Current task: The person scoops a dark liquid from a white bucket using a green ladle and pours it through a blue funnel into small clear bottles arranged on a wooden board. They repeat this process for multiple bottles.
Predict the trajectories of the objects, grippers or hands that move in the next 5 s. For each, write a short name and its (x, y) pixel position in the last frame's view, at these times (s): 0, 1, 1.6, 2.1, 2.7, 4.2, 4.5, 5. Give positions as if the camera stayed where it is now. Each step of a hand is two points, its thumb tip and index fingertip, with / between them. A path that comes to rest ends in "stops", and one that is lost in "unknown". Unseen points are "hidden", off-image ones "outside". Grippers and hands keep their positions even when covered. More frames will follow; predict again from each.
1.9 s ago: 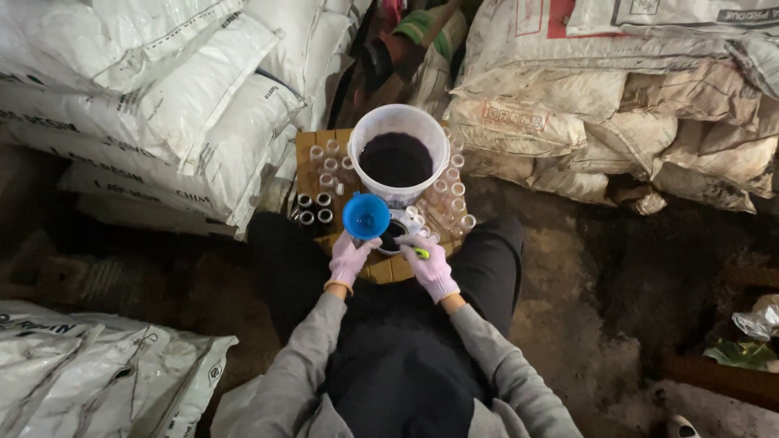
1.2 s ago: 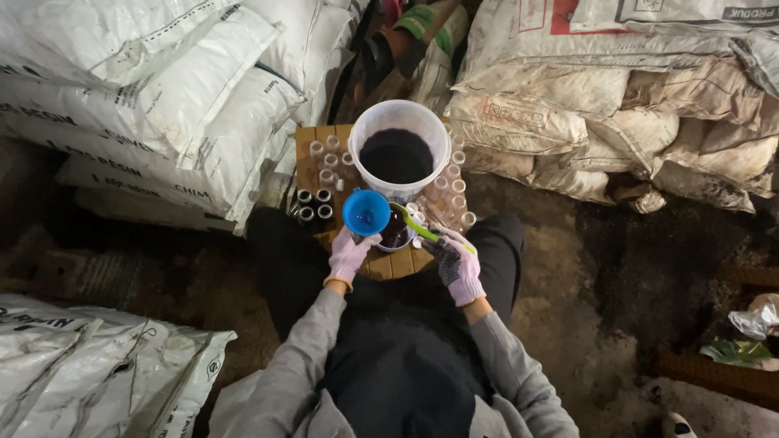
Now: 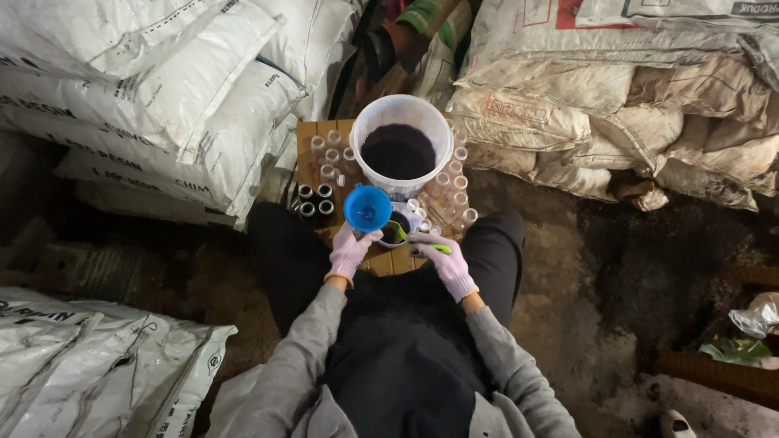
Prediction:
green ladle: (409, 237) (426, 200) (405, 213) (424, 197) (423, 227) (424, 215) (420, 218) (411, 234)
right hand: (417, 247)/(409, 236) (457, 213)/(444, 203) (433, 239)/(416, 229) (463, 236)/(449, 235) (437, 243)/(426, 238) (452, 238)/(443, 225) (438, 255)/(425, 242) (418, 256)/(410, 246)

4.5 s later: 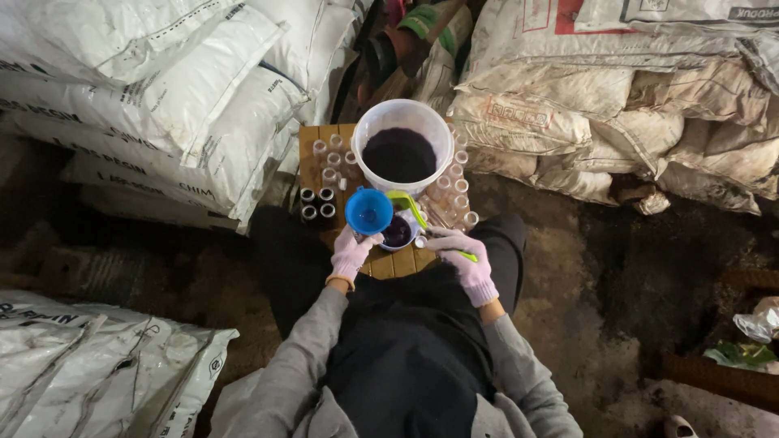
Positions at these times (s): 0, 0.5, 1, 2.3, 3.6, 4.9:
green ladle: (421, 220) (413, 236) (421, 236) (415, 207) (404, 210) (421, 235)
right hand: (439, 257)/(427, 244) (420, 258)/(412, 248) (440, 237)/(432, 229) (435, 217)/(424, 207) (439, 247)/(426, 244) (433, 229)/(432, 224)

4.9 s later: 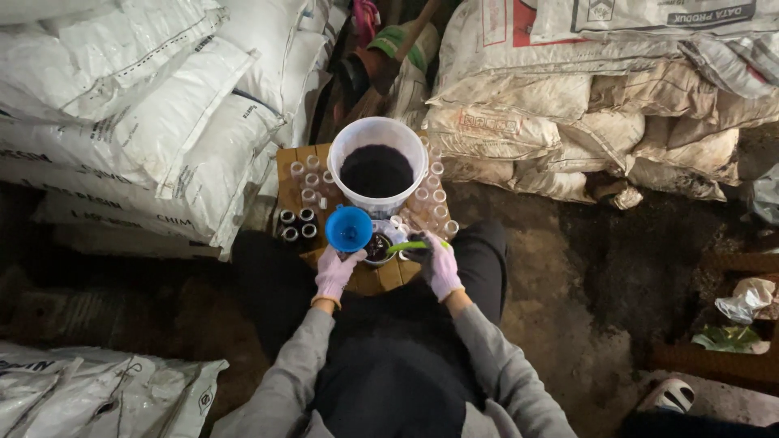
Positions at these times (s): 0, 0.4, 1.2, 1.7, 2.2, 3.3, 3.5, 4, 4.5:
green ladle: (403, 246) (406, 239) (393, 249) (403, 249) (394, 245) (401, 246) (416, 232) (394, 213) (375, 227)
right hand: (414, 238)/(413, 234) (427, 241)/(418, 233) (389, 257)/(387, 250) (423, 246)/(420, 244) (403, 269)/(394, 261) (425, 240)/(419, 238) (444, 228)/(438, 226) (419, 226)/(407, 218) (388, 263)/(374, 252)

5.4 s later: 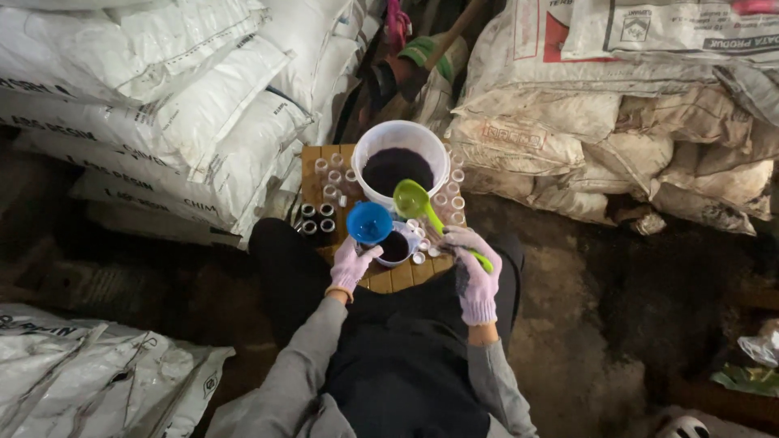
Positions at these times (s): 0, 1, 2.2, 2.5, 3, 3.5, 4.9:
green ladle: (433, 219) (418, 250) (407, 252) (412, 250) (408, 246) (414, 245) (397, 222)
right hand: (455, 249)/(443, 241) (434, 242)/(427, 236) (414, 257)/(407, 247) (428, 247)/(424, 241) (409, 248)/(407, 238) (438, 241)/(430, 236) (423, 248)/(408, 240)

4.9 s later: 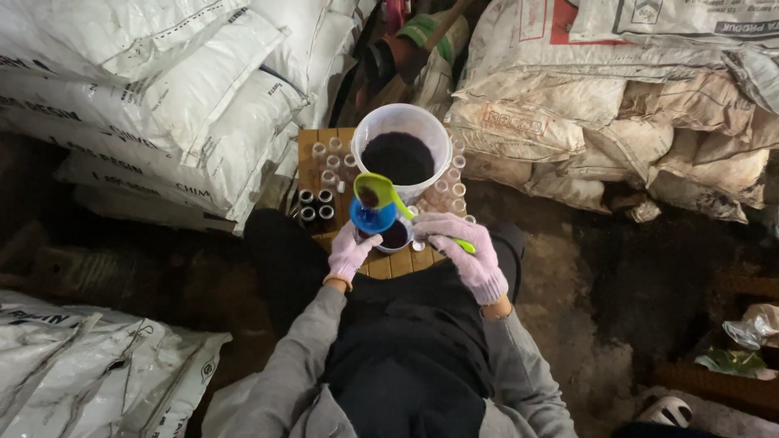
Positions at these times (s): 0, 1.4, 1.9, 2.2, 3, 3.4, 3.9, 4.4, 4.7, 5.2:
green ladle: (403, 211) (411, 238) (419, 236) (426, 232) (427, 219) (414, 235) (416, 238) (448, 221) (458, 207) (411, 203)
right hand: (430, 237)/(414, 229) (408, 252)/(400, 243) (419, 242)/(426, 229) (428, 241)/(437, 230) (451, 254)/(439, 247) (422, 255)/(414, 246) (430, 238)/(430, 233) (485, 219)/(477, 218) (498, 209)/(486, 209) (446, 201)/(436, 196)

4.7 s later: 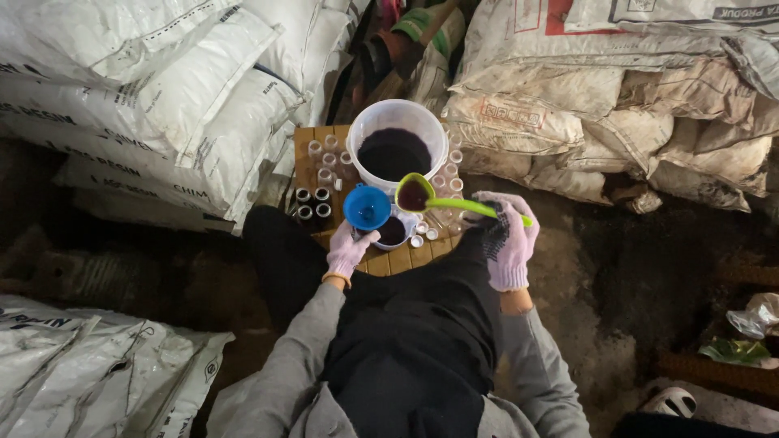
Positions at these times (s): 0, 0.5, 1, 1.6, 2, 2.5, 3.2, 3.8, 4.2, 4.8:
green ladle: (450, 202) (397, 198) (379, 203) hidden hidden (421, 196) (416, 202) (410, 210) stops
blue funnel: (366, 208) (367, 213) (368, 213) (367, 212) (368, 213) (369, 211) (385, 219) (415, 199) (394, 227) hidden
left hand: (382, 236)/(367, 227) (382, 235)/(366, 229) (382, 233)/(366, 226) (381, 235)/(366, 226) (381, 236)/(366, 227) (380, 236)/(367, 227) (392, 247)/(376, 234) (393, 240)/(374, 218) (390, 228)/(373, 211) (406, 253)/(399, 248)
right hand: (496, 205)/(484, 205) (443, 198)/(433, 193) (440, 208)/(425, 203) (433, 226)/(416, 223) (441, 226)/(423, 224) (468, 202)/(453, 196) (413, 233)/(399, 210) (414, 221)/(413, 212) (402, 232)/(396, 223) (368, 209)/(378, 228)

